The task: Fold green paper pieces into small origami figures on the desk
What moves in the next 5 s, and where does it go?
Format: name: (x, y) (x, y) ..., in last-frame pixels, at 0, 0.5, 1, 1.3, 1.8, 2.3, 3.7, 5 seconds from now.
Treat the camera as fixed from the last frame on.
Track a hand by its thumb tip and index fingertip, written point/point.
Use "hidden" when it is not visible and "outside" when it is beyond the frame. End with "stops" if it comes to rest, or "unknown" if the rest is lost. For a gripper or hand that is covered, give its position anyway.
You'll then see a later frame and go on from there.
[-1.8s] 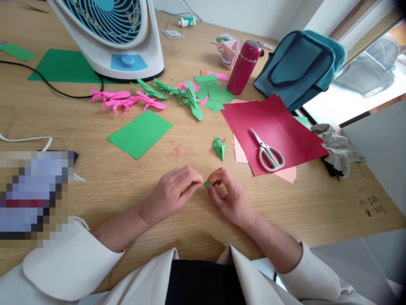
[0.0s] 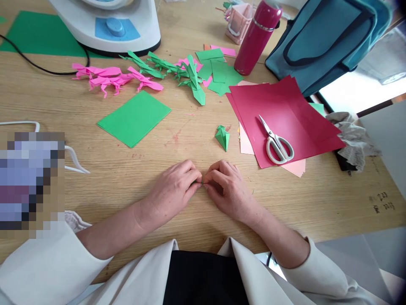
right hand: (207, 184)/(206, 186) (207, 183)/(208, 187) (208, 184)/(207, 187) (213, 183)/(210, 187) (216, 191)/(208, 192) (215, 192)/(205, 187) (212, 194)/(202, 188) (219, 180)/(208, 178)

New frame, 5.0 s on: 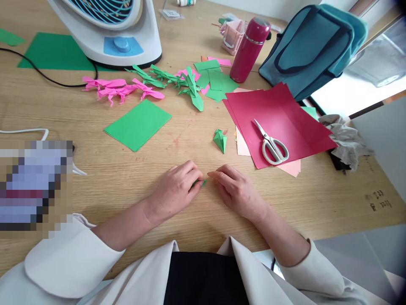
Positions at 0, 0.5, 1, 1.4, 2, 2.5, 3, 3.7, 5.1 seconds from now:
partly folded green origami paper: (202, 182) (195, 173) (194, 174) (195, 176) (195, 171) (195, 169) (198, 170) (198, 172) (196, 176)
left hand: (200, 180)/(201, 183) (190, 166)/(190, 170) (190, 165)/(189, 167) (192, 165)/(189, 168) (189, 166)/(190, 167) (188, 164)/(190, 167) (194, 164)/(193, 164) (194, 167)/(191, 170) (191, 164)/(192, 170)
right hand: (217, 181)/(207, 178) (188, 189)/(191, 177) (193, 171)/(196, 176) (194, 170)/(196, 175) (194, 168)/(194, 171) (194, 169)/(196, 172) (196, 167)/(197, 169) (194, 170)/(196, 173) (193, 174)/(196, 177)

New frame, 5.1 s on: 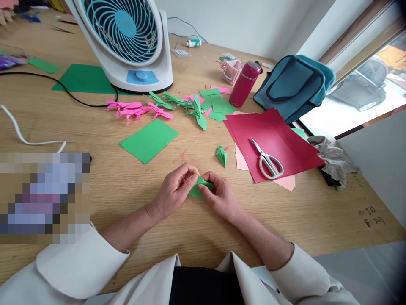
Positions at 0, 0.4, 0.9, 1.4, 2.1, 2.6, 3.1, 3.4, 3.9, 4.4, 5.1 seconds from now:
left hand: (198, 176)/(197, 181) (197, 179)/(195, 181) (197, 184)/(198, 187) (196, 186)/(195, 189) (193, 187)/(193, 194) (192, 186)/(191, 192) (190, 187)/(191, 190) (190, 187)/(192, 190) (190, 188)/(192, 189) (187, 186)/(193, 187) (194, 186)/(195, 188)
right hand: (198, 186)/(201, 188) (199, 184)/(202, 183) (212, 182)/(207, 174) (203, 190)/(201, 192) (201, 189)/(200, 193) (203, 188)/(201, 193) (204, 189)/(201, 192) (207, 195)/(199, 195) (208, 197)/(204, 199) (211, 195)/(208, 202) (206, 187)/(202, 178)

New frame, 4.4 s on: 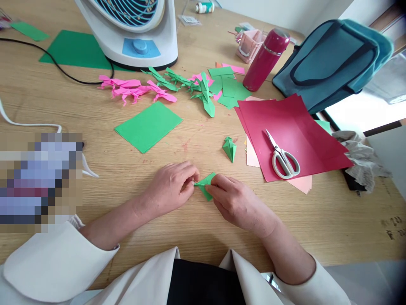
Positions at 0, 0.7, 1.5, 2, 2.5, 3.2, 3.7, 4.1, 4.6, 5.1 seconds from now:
partly folded green origami paper: (206, 185) (210, 183) (211, 189) (212, 189) (209, 189) (208, 189) (206, 187) (207, 189) (209, 184) (208, 183)
left hand: (188, 181)/(195, 183) (196, 182)/(197, 183) (199, 181)/(198, 186) (200, 183)/(200, 188) (201, 185)/(199, 189) (198, 181)/(203, 177) (201, 181)/(198, 184) (202, 182)/(194, 189) (204, 179)/(199, 181) (204, 178)/(199, 180)
right hand: (214, 193)/(211, 200) (210, 184)/(206, 174) (210, 183)/(211, 182) (210, 184)/(210, 180) (207, 186)/(205, 181) (200, 189)/(204, 190) (201, 188)/(205, 191) (199, 189)/(205, 194) (204, 185)/(211, 190) (201, 186)/(209, 189)

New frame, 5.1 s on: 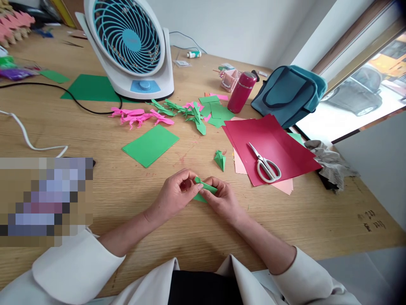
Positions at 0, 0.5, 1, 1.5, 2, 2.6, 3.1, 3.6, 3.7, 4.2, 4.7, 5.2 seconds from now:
partly folded green origami paper: (203, 188) (207, 185) (211, 183) (209, 183) (208, 184) (207, 180) (214, 175) (208, 176) (209, 175) (208, 177) (204, 175) (204, 173)
left hand: (200, 184)/(196, 187) (205, 180)/(199, 186) (209, 176)/(202, 182) (207, 178)/(203, 183) (207, 174)/(198, 182) (203, 164)/(199, 178) (206, 174)/(202, 179) (207, 175)/(204, 173) (204, 174)/(204, 169) (209, 177)/(205, 163) (203, 175)/(204, 166) (205, 179)/(205, 167)
right hand: (198, 190)/(204, 194) (203, 185)/(206, 188) (205, 183)/(209, 186) (204, 185)/(206, 187) (202, 187)/(206, 189) (204, 184)/(209, 187) (210, 179)/(213, 181) (216, 178)/(217, 179) (220, 177)/(220, 179) (219, 178)/(216, 180) (214, 183)/(210, 184) (212, 183)/(212, 183)

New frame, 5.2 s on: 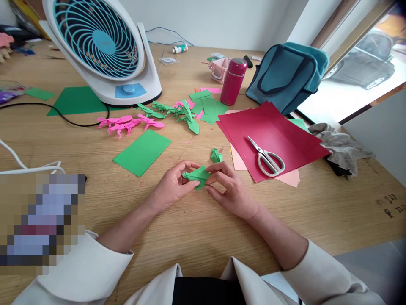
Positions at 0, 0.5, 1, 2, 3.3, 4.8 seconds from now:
partly folded green origami paper: (199, 176) (199, 174) (200, 174) (204, 187) stops
left hand: (200, 183)/(200, 169) (202, 183)/(204, 174) (201, 183)/(203, 171) (199, 202)/(205, 196) (201, 194)/(202, 197) (197, 206)/(207, 196)
right hand: (208, 186)/(208, 187) (206, 179)/(211, 180) (206, 181)/(211, 174) (213, 196)/(210, 192) (212, 192)/(215, 197) (215, 189)/(211, 194)

